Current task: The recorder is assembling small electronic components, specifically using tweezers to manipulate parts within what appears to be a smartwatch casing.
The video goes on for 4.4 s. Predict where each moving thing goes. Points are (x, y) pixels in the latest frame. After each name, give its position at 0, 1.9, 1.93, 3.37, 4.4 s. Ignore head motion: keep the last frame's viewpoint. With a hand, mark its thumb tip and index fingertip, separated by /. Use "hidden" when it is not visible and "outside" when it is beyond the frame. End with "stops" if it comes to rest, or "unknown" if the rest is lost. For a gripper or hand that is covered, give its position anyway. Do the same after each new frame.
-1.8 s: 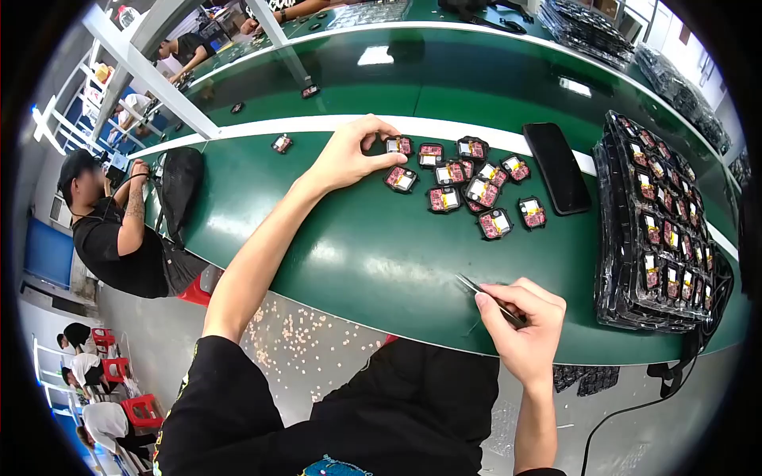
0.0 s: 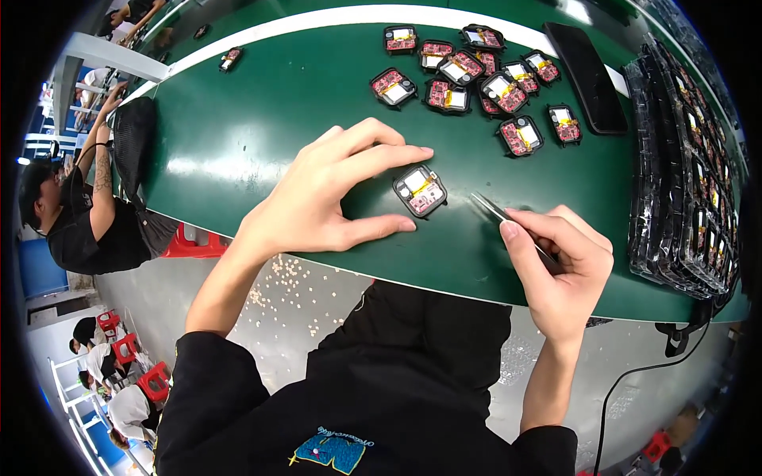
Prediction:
metal tweezers: (514, 231) (486, 222) (487, 224) (489, 234) (512, 234)
black smartwatch casing with red circuit board: (420, 192) (443, 213) (443, 214) (436, 225) (432, 214)
left hand: (397, 224)/(422, 153) (422, 255)/(439, 187) (422, 255)/(439, 187) (414, 267)/(438, 206) (420, 241)/(441, 191)
right hand: (506, 228)/(512, 212) (493, 229)/(491, 212) (493, 229)/(491, 212) (492, 240)/(487, 226) (505, 233)/(509, 218)

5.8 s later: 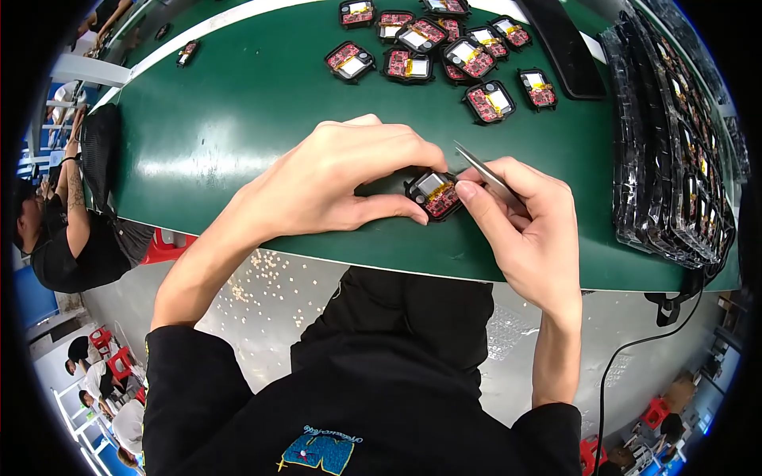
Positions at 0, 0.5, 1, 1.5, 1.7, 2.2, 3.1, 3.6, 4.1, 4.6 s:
metal tweezers: (491, 180) (490, 196) (485, 198) (481, 201) (487, 198) (500, 185) (478, 196) (481, 199) (493, 191) (492, 178)
black smartwatch casing with red circuit board: (435, 195) (432, 183) (432, 182) (430, 183) (429, 179) (424, 188) (426, 182) (428, 185) (427, 196) (420, 184)
right hand: (466, 190)/(468, 185) (484, 200)/(483, 185) (485, 202)/(482, 192) (483, 204)/(479, 196) (489, 200)/(486, 192) (500, 190)/(497, 179) (476, 196)/(472, 188) (481, 200)/(477, 192) (495, 198)/(495, 189) (491, 187)/(493, 175)

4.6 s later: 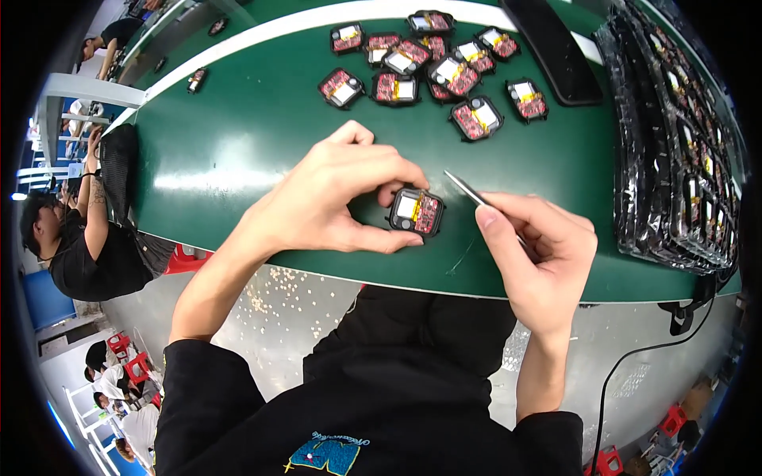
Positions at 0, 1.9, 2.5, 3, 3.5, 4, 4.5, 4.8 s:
metal tweezers: (482, 205) (473, 148) (481, 168) (491, 194) (474, 199) (489, 199) (521, 181) (521, 179)
black plastic compartment tray: hidden (521, 310) (438, 248) (289, 174) (682, 142) (684, 156) stops
black smartwatch casing with red circuit board: hidden hidden hidden hidden hidden outside (426, 9) (436, 206)
left hand: (405, 240)/(425, 192) (542, 350)/(607, 266) (308, 205)/(269, 107) (156, 47)/(181, 4) unknown
right hand: (482, 214)/(484, 202) (474, 157)/(480, 146) (528, 194)/(525, 171) (475, 187)/(477, 174) (469, 195)/(465, 188) (485, 202)/(482, 186) (520, 194)/(515, 180) (521, 197)/(519, 178)

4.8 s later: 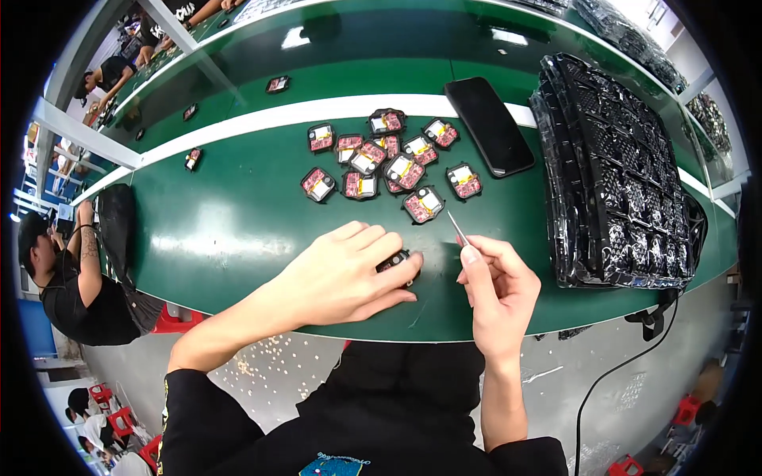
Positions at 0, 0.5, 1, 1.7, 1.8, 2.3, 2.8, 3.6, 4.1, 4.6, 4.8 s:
metal tweezers: (463, 238) (458, 242) (450, 275) (438, 272) (437, 272) (438, 275) (437, 277) (432, 285) (443, 259) (425, 283) (493, 290)
black smartwatch casing with red circuit board: (398, 267) (393, 268) (395, 272) (395, 266) (397, 265) (390, 272) (389, 275) (390, 275) (392, 273) (402, 279) (461, 273)
left hand: (405, 298)/(413, 264) (380, 297)/(392, 240) (380, 303)/(395, 252) (382, 297)/(394, 244) (385, 297)/(394, 246) (370, 303)/(387, 252) (373, 307)/(392, 254) (376, 304)/(393, 260) (387, 301)/(401, 257) (370, 253)/(396, 222) (375, 98)/(379, 70)
right hand: (464, 252)/(462, 237) (459, 253)/(458, 240) (448, 276)/(447, 271) (443, 277)/(437, 259) (442, 278)/(434, 258) (440, 278)/(431, 264) (440, 281)/(429, 267) (434, 286)/(426, 273) (441, 269)/(438, 253) (401, 298)/(412, 261) (457, 297)/(488, 243)

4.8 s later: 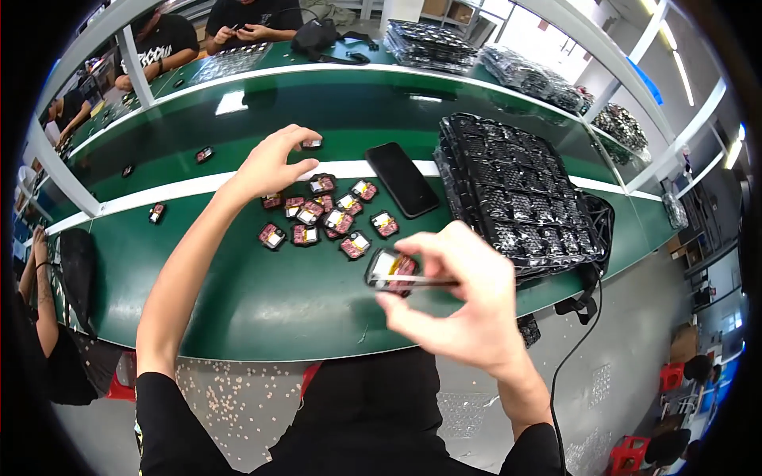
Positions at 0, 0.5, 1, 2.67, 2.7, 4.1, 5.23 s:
metal tweezers: (417, 281) (553, 173) (425, 316) (361, 293) (360, 294) (367, 304) (370, 307)
black smartwatch casing with red circuit board: (392, 273) (545, 178) hidden hidden hidden hidden hidden
black smartwatch casing with red circuit board: (311, 142) (333, 144) (333, 280) (328, 289) (327, 289) (326, 297) (327, 300)
left hand: (314, 164)/(317, 141) (334, 155)/(338, 135) (347, 311)/(353, 279) (322, 322)/(328, 278) (322, 322)/(328, 278) (319, 329)/(325, 287) (319, 328)/(329, 290)
right hand: (393, 293)/(407, 248) (533, 176)/(550, 183) (418, 324)/(403, 300) (367, 298)/(357, 284) (367, 298)/(357, 283) (369, 308)/(359, 296) (367, 307)/(361, 297)

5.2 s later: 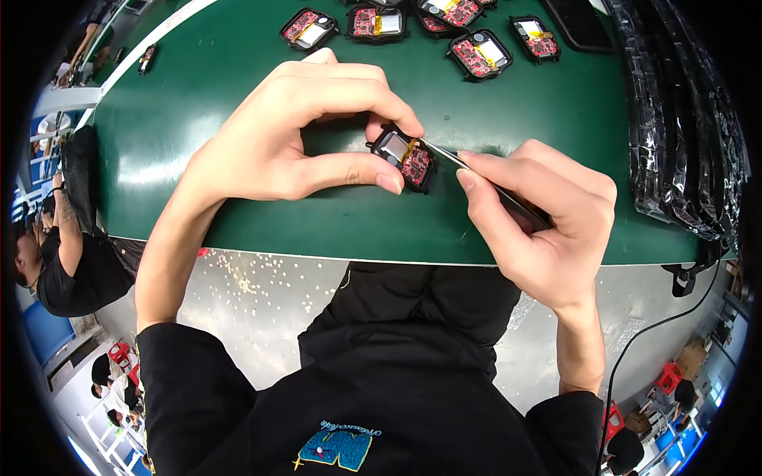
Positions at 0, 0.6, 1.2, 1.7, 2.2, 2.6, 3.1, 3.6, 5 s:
metal tweezers: (482, 180) (477, 176) (475, 177) (416, 148) (719, 170) hidden (709, 164) (517, 147) (484, 163)
black smartwatch casing with red circuit board: hidden hidden hidden outside outside outside (423, 135) (422, 133) (408, 145)
left hand: (380, 201)/(407, 132) (379, 200)/(409, 131) (378, 197)/(408, 128) (357, 189)/(405, 127) outside outside (431, 190)/(439, 100) (395, 179)/(428, 106) (381, 206)/(400, 119)
right hand: (475, 177)/(469, 158) (474, 181)/(469, 160) (472, 180)/(467, 164) (405, 196)/(423, 145) unknown

